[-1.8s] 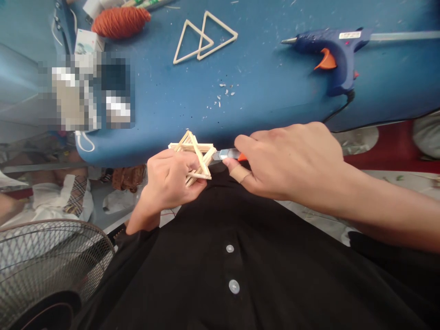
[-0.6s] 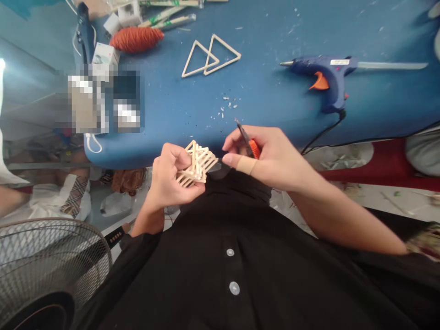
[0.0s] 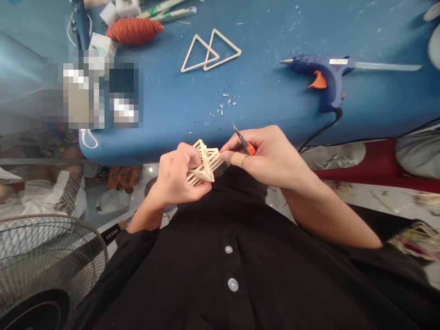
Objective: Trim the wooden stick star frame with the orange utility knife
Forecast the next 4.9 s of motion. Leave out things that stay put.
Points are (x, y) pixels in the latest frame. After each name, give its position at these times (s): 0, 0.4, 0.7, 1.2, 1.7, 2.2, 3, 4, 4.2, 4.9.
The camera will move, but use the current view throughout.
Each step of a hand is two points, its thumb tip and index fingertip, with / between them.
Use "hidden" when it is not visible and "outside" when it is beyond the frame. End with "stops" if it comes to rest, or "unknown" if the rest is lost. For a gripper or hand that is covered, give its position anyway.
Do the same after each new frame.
wooden stick star frame: (203, 163) (200, 165) (200, 164) (193, 157) (194, 156) (195, 140) (197, 124) (189, 135) (197, 133) (207, 149)
orange utility knife: (247, 146) (246, 146) (247, 147) (238, 157) (238, 159) (238, 141) (237, 128) (262, 95) (252, 103) (259, 113)
left hand: (201, 176)/(195, 169) (199, 176)/(189, 166) (200, 177)/(188, 168) (206, 166)/(194, 176) (214, 169)/(200, 189) (212, 150)/(201, 170) (211, 133)/(202, 146) (192, 152)/(170, 140) (198, 151)/(178, 140) (208, 168)/(187, 157)
right hand: (217, 155)/(225, 160) (216, 153)/(222, 160) (222, 151)/(226, 160) (229, 160)/(241, 161) (231, 157)/(242, 164) (234, 138)/(243, 148) (232, 125)/(242, 134) (234, 110)/(242, 116) (217, 124)/(220, 117) (215, 130)/(230, 137)

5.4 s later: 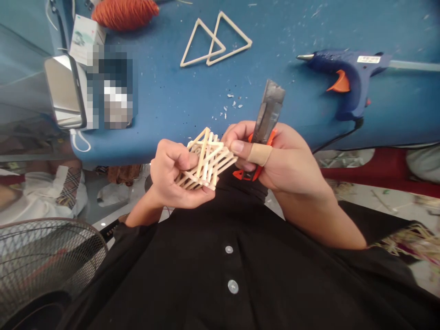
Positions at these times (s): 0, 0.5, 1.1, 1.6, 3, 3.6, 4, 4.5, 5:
wooden stick star frame: (207, 160) (208, 161) (182, 150) (192, 148) (196, 168) (207, 165) (209, 155) (207, 161) (212, 159)
orange utility knife: (263, 134) (260, 132) (265, 98) (274, 88) (240, 143) (260, 148) (274, 153) (282, 147) (276, 144)
left hand: (212, 170)/(183, 168) (213, 169)/(194, 184) (194, 168)/(170, 141) (206, 185)/(186, 132) (229, 209)/(197, 133) (221, 173)/(202, 130) (230, 186)/(203, 142) (224, 204)/(187, 128) (233, 205)/(203, 128)
right hand: (216, 142)/(230, 153) (220, 141)/(232, 148) (253, 110)/(269, 115) (247, 105)/(256, 112) (217, 155)/(217, 158) (211, 162)/(218, 153) (216, 156)/(223, 159) (219, 161)/(228, 158) (215, 155)/(222, 150)

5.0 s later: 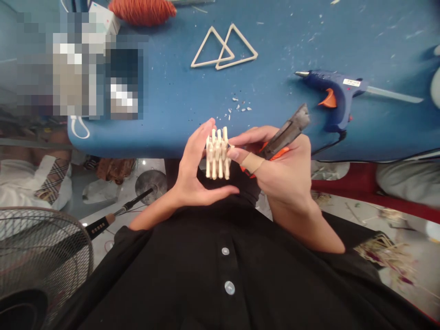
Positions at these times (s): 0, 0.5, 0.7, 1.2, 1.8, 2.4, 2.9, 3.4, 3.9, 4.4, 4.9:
wooden stick star frame: (217, 154) (209, 172) (210, 174) (209, 178) (217, 176) (216, 178) (215, 189) (215, 175) (212, 163) (208, 156) (205, 155)
orange utility knife: (280, 141) (245, 158) (242, 159) (246, 160) (249, 166) (249, 165) (254, 159) (289, 142) (270, 151) (264, 111) (261, 151)
left hand: (233, 200)/(210, 124) (208, 166)/(217, 153) (213, 166)/(216, 157) (215, 168)/(217, 165) (214, 157)/(218, 165) (215, 157)/(216, 168) (221, 173)/(220, 181) (215, 158)/(218, 157) (227, 167)/(214, 151) (205, 151)/(203, 137) (215, 154)/(210, 132)
right hand: (222, 149)/(229, 144) (227, 164)/(242, 163) (222, 165)/(239, 161) (223, 167)/(244, 165) (228, 173)/(249, 170) (229, 171)/(246, 169) (230, 163)/(252, 163) (248, 156)/(253, 149) (236, 152)/(237, 159) (249, 113)/(241, 112) (226, 148)/(223, 153)

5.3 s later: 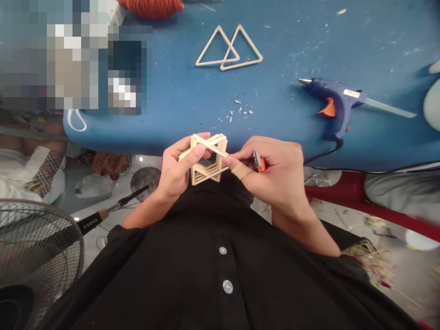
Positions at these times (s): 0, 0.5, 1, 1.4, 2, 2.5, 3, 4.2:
wooden stick star frame: (207, 159) (202, 155) (203, 154) (202, 152) (202, 155) (203, 161) stops
orange utility knife: (258, 162) (248, 161) (244, 161) (243, 160) (241, 161) (248, 160) (268, 159) hidden
left hand: (206, 146)/(208, 138) (226, 162)/(205, 137) (230, 156)/(211, 139) (227, 154)/(213, 138) (228, 157)/(209, 142) (224, 156)/(205, 144) (221, 151)/(202, 143) (210, 143)/(206, 137)
right hand: (222, 156)/(237, 172) (236, 164)/(246, 166) (231, 162)/(243, 166) (231, 160)/(243, 164) (232, 161)/(243, 165) (235, 161)/(246, 164) (230, 160)/(251, 166) unknown

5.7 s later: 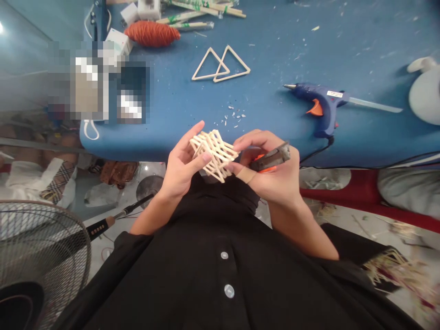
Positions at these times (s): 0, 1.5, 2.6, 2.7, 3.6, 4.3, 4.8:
wooden stick star frame: (214, 154) (212, 171) (214, 169) (214, 170) (213, 164) (214, 171) (218, 170)
orange utility knife: (271, 159) (242, 158) (243, 159) (243, 159) (242, 166) (264, 149) (257, 147)
left hand: (212, 157)/(205, 125) (196, 159)/(236, 152) (215, 173)/(229, 149) (216, 173)/(229, 150) (231, 183)/(224, 142) (202, 163)/(225, 154) (208, 156)/(228, 153)
right hand: (216, 168)/(232, 153) (229, 161)/(244, 166) (230, 160)/(246, 164) (231, 160)/(246, 165) (228, 167)/(245, 174) (251, 152)/(259, 158) (228, 151)/(235, 155)

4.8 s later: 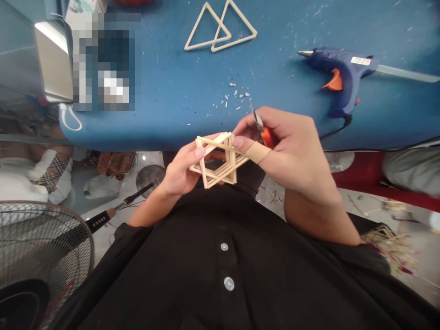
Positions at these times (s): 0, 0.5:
wooden stick star frame: (217, 160) (222, 151)
orange utility knife: (263, 131) (267, 118)
left hand: (206, 145)/(228, 140) (207, 147)/(214, 138)
right hand: (228, 138)/(236, 143) (234, 127)/(242, 136)

